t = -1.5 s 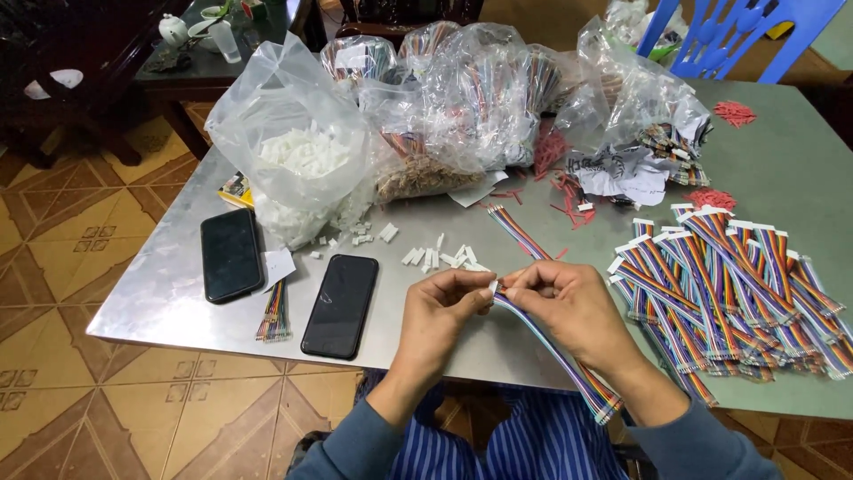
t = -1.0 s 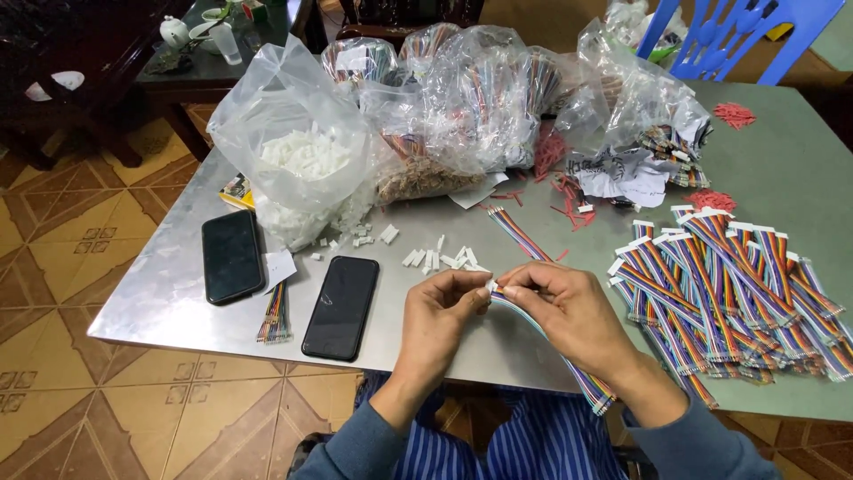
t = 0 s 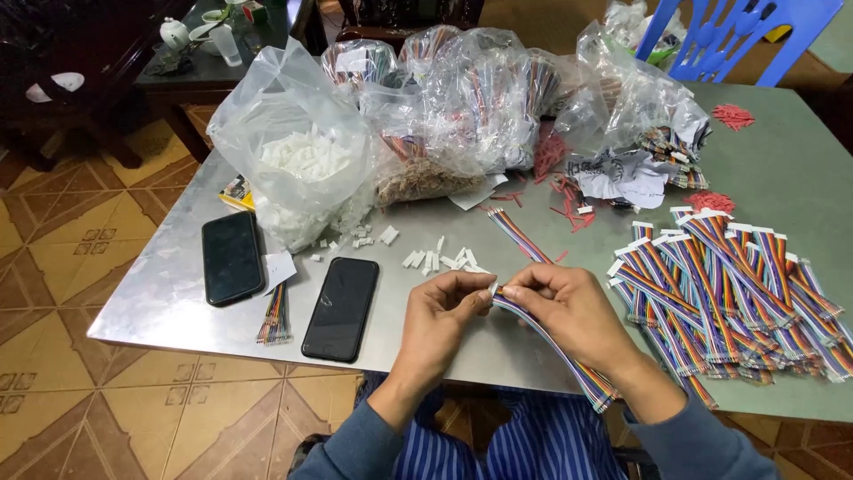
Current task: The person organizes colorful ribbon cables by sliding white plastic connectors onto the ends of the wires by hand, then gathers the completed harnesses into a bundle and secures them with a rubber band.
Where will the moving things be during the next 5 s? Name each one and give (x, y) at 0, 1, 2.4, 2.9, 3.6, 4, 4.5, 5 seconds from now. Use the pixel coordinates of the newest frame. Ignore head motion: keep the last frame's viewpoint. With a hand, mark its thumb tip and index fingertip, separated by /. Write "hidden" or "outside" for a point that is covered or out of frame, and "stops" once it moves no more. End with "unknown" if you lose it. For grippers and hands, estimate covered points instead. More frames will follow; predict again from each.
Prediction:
rainbow ribbon cable: (554, 345) (530, 325) (528, 336) (527, 342) hidden hidden hidden hidden
rainbow ribbon cable: (525, 241) (525, 241) (525, 241) (525, 241) (532, 251) (528, 251) (502, 246) (503, 243)
left hand: (492, 294)/(495, 276) (484, 281)/(490, 284) (471, 271)/(476, 290) (473, 272)/(478, 294) (487, 285)/(488, 277) (492, 291)/(491, 282) (496, 304)/(485, 267) (493, 304)/(471, 256)
right hand: (512, 296)/(504, 298) (504, 293)/(497, 298) (492, 302)/(490, 304) (492, 301)/(492, 307) (551, 285)/(562, 267) (541, 286)/(537, 281) (506, 291)/(498, 292) (495, 299)/(498, 301)

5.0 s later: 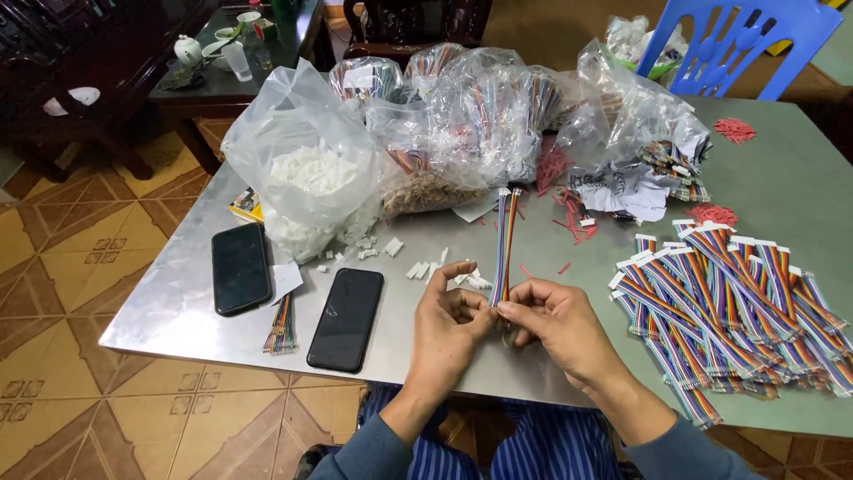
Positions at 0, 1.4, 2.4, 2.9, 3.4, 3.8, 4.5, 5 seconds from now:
rainbow ribbon cable: (504, 253) (527, 272) (529, 365) (541, 361) (546, 355) (566, 326) (557, 328) (551, 330)
left hand: (495, 313)/(474, 266) (511, 326)/(494, 271) (500, 301)/(494, 309) (493, 295)/(490, 304) (503, 292)/(497, 300) (459, 292)/(470, 270) (485, 297)/(483, 283) (481, 286)/(490, 270)
right hand: (497, 308)/(500, 310) (508, 300)/(511, 300) (494, 321)/(509, 328) (491, 326)/(498, 330) (498, 308)/(502, 315) (526, 287)/(535, 294) (514, 304)/(526, 313) (505, 305)/(509, 314)

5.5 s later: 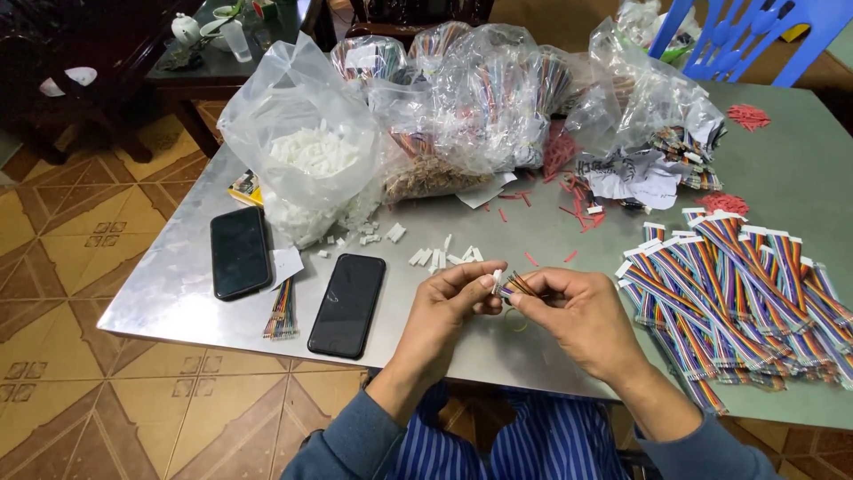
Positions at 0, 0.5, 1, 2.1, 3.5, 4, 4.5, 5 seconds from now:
left hand: (491, 279)/(500, 266) (494, 281)/(500, 269) (494, 295)/(501, 274) (495, 298)/(500, 280) (494, 291)/(499, 277) (500, 279)/(501, 288) (500, 281)/(506, 302) (499, 280)/(506, 297)

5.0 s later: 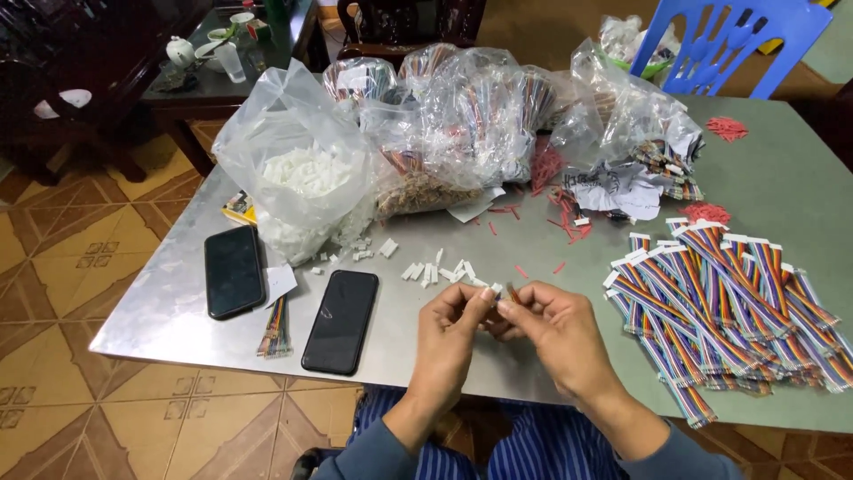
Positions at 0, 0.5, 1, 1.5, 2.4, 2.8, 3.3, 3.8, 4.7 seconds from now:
rainbow ribbon cable: (508, 301) (554, 300) (503, 262) (518, 268) (536, 338) (527, 363) (533, 354) (545, 344) (540, 342)
small white plastic connector: (494, 288) (566, 236) (502, 195) (510, 203) (497, 268) (493, 281) (488, 296) (483, 312) (488, 293)
left hand: (488, 290)/(495, 306) (547, 358)/(537, 375) (514, 316)/(502, 329) (519, 329)/(503, 338) (515, 311)/(479, 275) (499, 302)/(490, 309) (495, 298)/(488, 305) (482, 301)/(486, 287) (484, 292)/(489, 282)
right hand: (498, 304)/(497, 315) (562, 259)/(552, 252) (503, 310)/(504, 310) (521, 295)/(520, 290) (524, 292)/(527, 289) (497, 319)/(500, 325) (495, 315)/(491, 315) (511, 300)/(510, 298) (500, 302)/(497, 302)

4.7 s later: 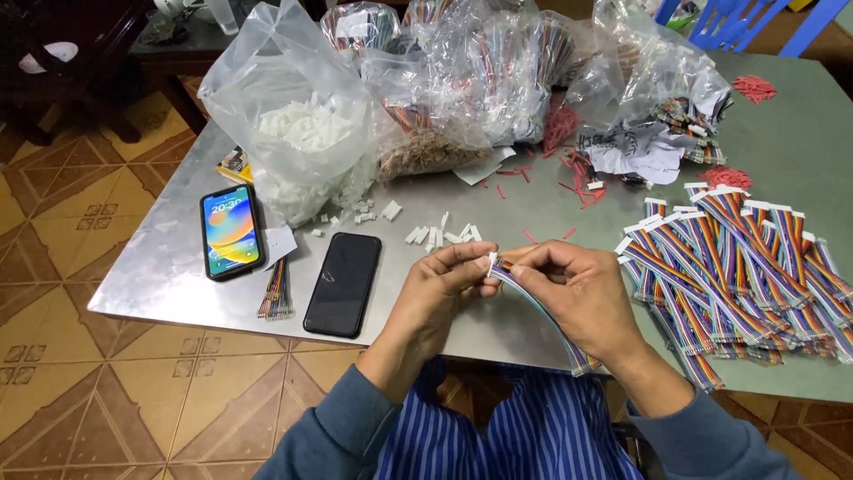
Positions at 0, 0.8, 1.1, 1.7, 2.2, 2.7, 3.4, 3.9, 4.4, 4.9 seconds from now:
rainbow ribbon cable: (546, 313) (552, 319) (554, 320) (525, 286) (523, 286) (521, 286) (519, 286) (517, 285) (535, 308) (534, 314)
left hand: (489, 261)/(494, 251) (495, 265)/(500, 256) (496, 265)/(501, 257) (495, 273)/(497, 257) (496, 275)/(500, 259) (498, 273)/(500, 258) (497, 255)/(503, 264) (501, 258)/(505, 273) (488, 250)/(490, 269) (485, 248)/(487, 267)
right hand: (506, 272)/(504, 272) (516, 272)/(513, 272) (515, 275)/(511, 275) (515, 274)/(511, 277) (516, 271)/(507, 275) (513, 275)/(506, 276) (511, 272)/(506, 278) (508, 267)/(503, 277) (502, 280)/(498, 277) (502, 289)/(500, 293)

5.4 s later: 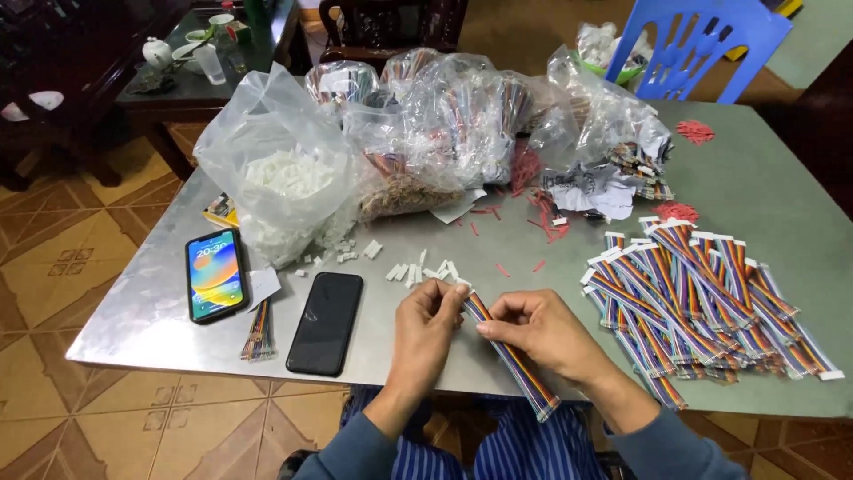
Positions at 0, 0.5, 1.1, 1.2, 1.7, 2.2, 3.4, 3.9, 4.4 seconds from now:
rainbow ribbon cable: (510, 352) (506, 354) (676, 296) (676, 274) hidden hidden hidden hidden hidden
small white plastic connector: (465, 284) (465, 284) (681, 232) hidden hidden hidden hidden hidden hidden
pile of rainbow ribbon cables with connectors: (690, 301) (690, 301) (690, 301) (690, 301) (717, 309) (785, 298) (800, 279) (776, 265) (776, 265)
left hand: (465, 285)/(466, 306) (457, 282)/(460, 304) (475, 292)/(477, 290) (476, 296)/(478, 291) (471, 296)/(472, 293) (476, 300)/(477, 307) stops
right hand: (479, 330)/(484, 332) (480, 337)/(487, 340) (666, 259)/(681, 255) (629, 277)/(667, 245) (642, 314)/(652, 270) (722, 294)/(741, 253) (742, 278)/(788, 236) (522, 155)/(521, 147) (492, 151)/(515, 123)

